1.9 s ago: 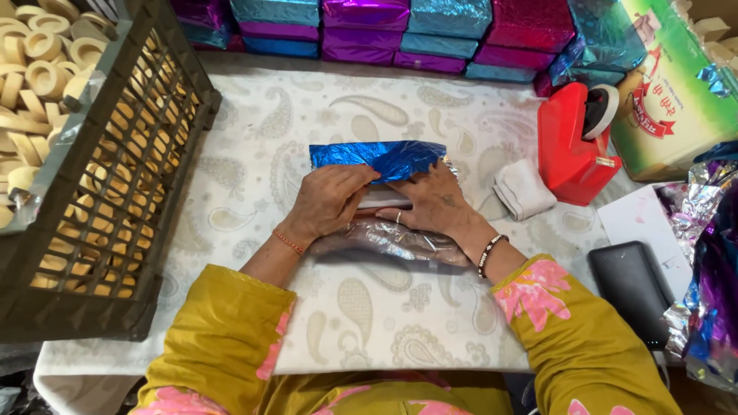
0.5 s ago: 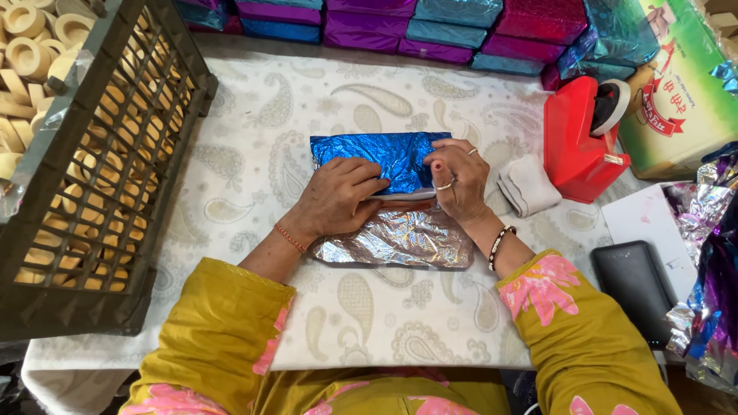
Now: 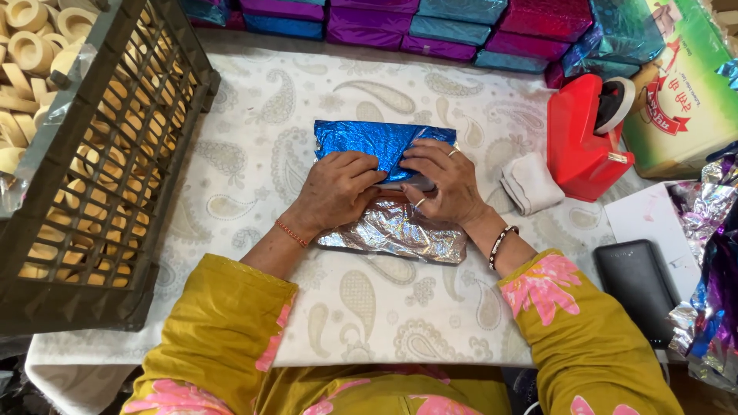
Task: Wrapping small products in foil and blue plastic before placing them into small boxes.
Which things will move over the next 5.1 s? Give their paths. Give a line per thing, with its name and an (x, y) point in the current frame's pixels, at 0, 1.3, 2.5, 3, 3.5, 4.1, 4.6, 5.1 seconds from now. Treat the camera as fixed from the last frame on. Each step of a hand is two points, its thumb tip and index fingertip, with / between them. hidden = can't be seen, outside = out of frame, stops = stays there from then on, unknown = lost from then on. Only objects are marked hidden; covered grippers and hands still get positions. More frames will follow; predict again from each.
small box wrapped in blue foil: (389, 184) (387, 166) (387, 164) (388, 164) (391, 162) (387, 160) stops
left hand: (375, 191)/(382, 176) (406, 205)/(404, 200) (367, 166)/(360, 166) stops
right hand: (404, 185)/(405, 165) (413, 175)/(401, 170) (415, 173)/(410, 160) (417, 184)/(412, 173) (465, 121)/(460, 125) (452, 175)/(430, 173) (410, 210)/(406, 145) (423, 157)/(425, 153)

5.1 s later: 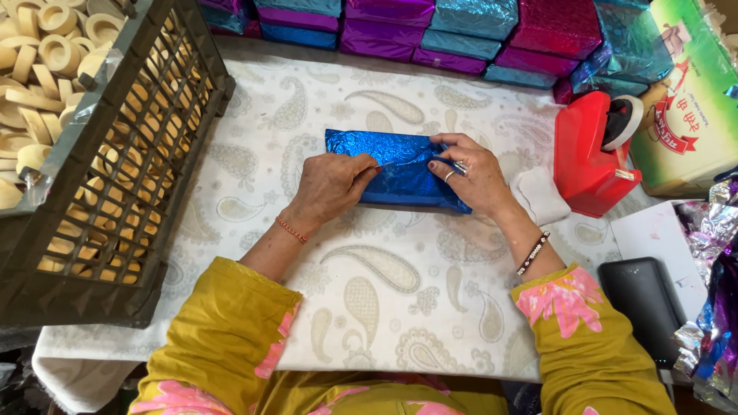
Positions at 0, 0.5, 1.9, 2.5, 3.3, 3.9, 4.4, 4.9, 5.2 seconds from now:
small box wrapped in blue foil: (393, 169) (391, 168) (398, 175) (396, 178) (389, 188) (421, 180) (423, 175) (412, 174) (413, 165)
left hand: (378, 171)/(370, 169) (377, 169)/(373, 165) (391, 176)/(370, 145) (390, 175)/(369, 148) (390, 188)/(343, 139) (436, 214)/(394, 152) (397, 199)/(414, 150) (403, 209)/(410, 163) (417, 199)/(407, 163)
right hand: (432, 167)/(434, 164) (428, 162)/(438, 165) (426, 158)/(431, 152) (443, 142)/(441, 135) (411, 174)/(417, 173) (429, 173)/(436, 151) (422, 210)/(437, 147) (419, 217)/(418, 166) (440, 187)/(457, 141)

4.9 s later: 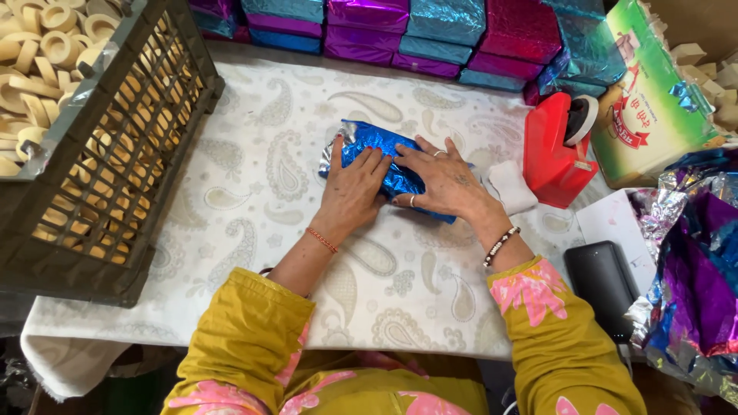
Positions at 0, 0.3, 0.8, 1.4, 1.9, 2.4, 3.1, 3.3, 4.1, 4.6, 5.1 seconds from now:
small box wrapped in blue foil: (390, 166) (391, 157) (392, 154) (396, 155) (395, 155) (392, 155) (393, 156) (392, 156) (389, 156) (390, 151) (397, 148)
left hand: (383, 200)/(388, 155) (396, 191)/(386, 156) (400, 194)/(389, 155) (398, 194)/(398, 153) (397, 195)/(397, 155) (399, 188)/(391, 154) (392, 191)/(384, 143) (386, 194)/(379, 156) (389, 164)/(376, 148) (350, 134)/(357, 135) (384, 165)/(360, 149)
right hand: (397, 206)/(396, 159) (417, 178)/(431, 134) (419, 177)/(424, 152) (467, 154)/(478, 120) (441, 162)/(447, 155) (416, 179)/(431, 143) (418, 179)/(433, 145) (417, 180)/(433, 148) (408, 188)/(420, 166) (424, 178)/(425, 164) (428, 171)/(431, 151)

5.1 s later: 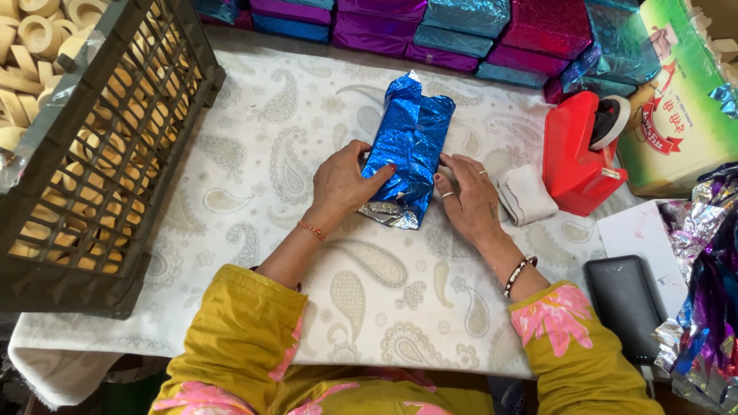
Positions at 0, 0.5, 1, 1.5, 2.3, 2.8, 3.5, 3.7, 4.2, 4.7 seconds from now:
small box wrapped in blue foil: (406, 152) (400, 172) (405, 165) (446, 187) (429, 182) (423, 187) (422, 186) (422, 186) (432, 180) (436, 178)
left hand: (392, 170)/(367, 152) (380, 155)/(344, 134) (392, 173)/(377, 136) (401, 192)/(420, 155) (426, 199)/(417, 165) (416, 199)/(416, 173) (418, 190)/(413, 172) (422, 185)/(411, 171) (408, 190)/(406, 171) (407, 191)/(396, 166)
right hand: (438, 178)/(442, 156) (434, 182)/(433, 162) (434, 194)/(446, 147) (445, 187)/(471, 152) (445, 202)/(451, 161) (436, 195)/(444, 174) (432, 195)/(442, 176) (424, 196)/(442, 177) (434, 191)/(452, 173) (440, 191)/(456, 172)

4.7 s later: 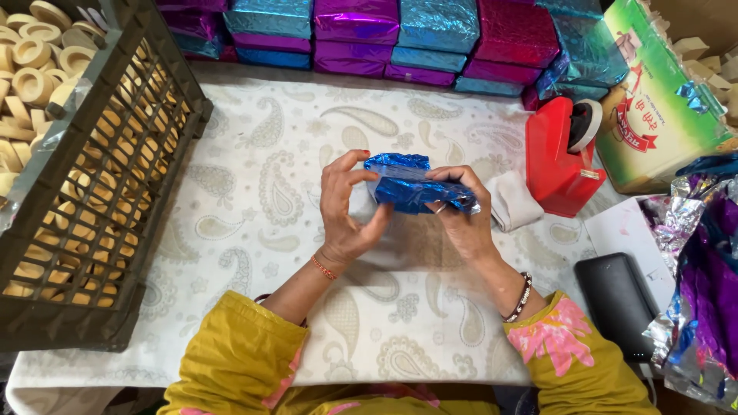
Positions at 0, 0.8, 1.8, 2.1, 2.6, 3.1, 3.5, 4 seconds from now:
left hand: (387, 203)/(374, 180) (399, 208)/(393, 208) (399, 191)/(399, 178) (393, 175)/(392, 168) (400, 183)/(400, 176) (407, 193)/(403, 182) (399, 178)/(398, 172) (403, 181)/(398, 175)
right hand: (422, 200)/(436, 181) (420, 202)/(431, 189) (421, 194)/(439, 163) (448, 196)/(465, 169) (447, 190)/(476, 163) (461, 187)/(472, 183) (462, 194)/(488, 169) (443, 186)/(455, 187)

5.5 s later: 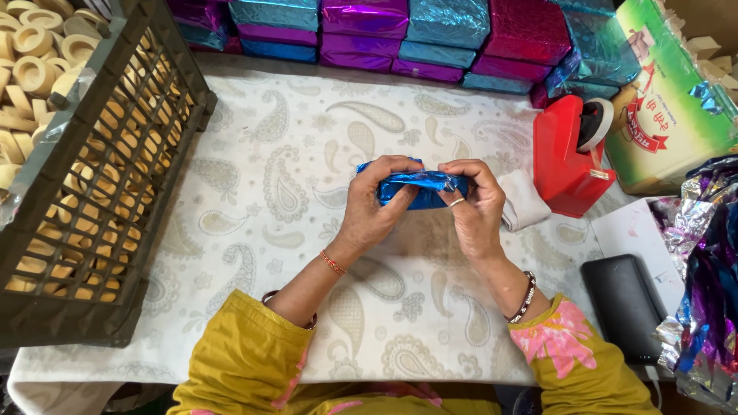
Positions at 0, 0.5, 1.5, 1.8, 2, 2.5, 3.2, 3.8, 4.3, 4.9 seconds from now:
left hand: (414, 188)/(417, 169) (407, 191)/(418, 177) (404, 200)/(409, 176) (403, 201)/(413, 182) (403, 197)/(414, 183) (400, 198)/(416, 197) (401, 198)/(418, 193) (420, 205)/(421, 179) (413, 200)/(416, 189) (410, 198)/(414, 188)
right hand: (437, 186)/(447, 173) (437, 199)/(444, 184) (419, 214)/(439, 180) (420, 212)/(438, 180) (439, 203)/(443, 187) (444, 203)/(445, 196) (430, 199)/(438, 181) (437, 188)/(438, 183) (432, 197)/(436, 181) (432, 198)/(432, 194)

